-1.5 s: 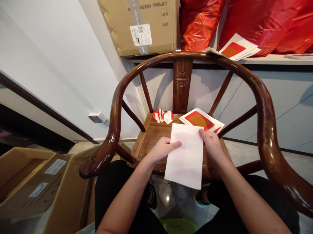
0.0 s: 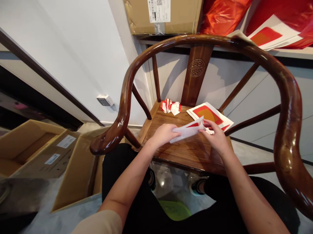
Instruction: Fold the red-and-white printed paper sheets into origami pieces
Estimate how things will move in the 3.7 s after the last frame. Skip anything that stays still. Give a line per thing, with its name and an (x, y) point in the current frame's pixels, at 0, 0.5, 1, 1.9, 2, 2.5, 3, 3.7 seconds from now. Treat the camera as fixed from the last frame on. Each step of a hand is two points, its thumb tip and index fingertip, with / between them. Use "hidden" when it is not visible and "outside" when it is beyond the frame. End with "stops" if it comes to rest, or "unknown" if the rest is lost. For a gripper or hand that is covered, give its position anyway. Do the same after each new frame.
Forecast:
white paper sheet with red and gold print: (187, 131) (182, 136) (182, 145) (182, 136) (183, 137) (182, 140) (183, 142) (184, 143)
left hand: (181, 134)/(178, 134) (176, 133)/(174, 121) (187, 145)/(187, 144) (178, 158)/(179, 143) (175, 159)/(176, 143) (170, 156)/(174, 147) (175, 155)/(174, 144) (177, 138)/(178, 139)
right hand: (200, 130)/(203, 120) (195, 140)/(195, 140) (192, 150)/(192, 150) (199, 152)/(199, 152) (199, 152)/(201, 152) (198, 154)/(197, 152) (197, 153)/(195, 149) (202, 136)/(199, 138)

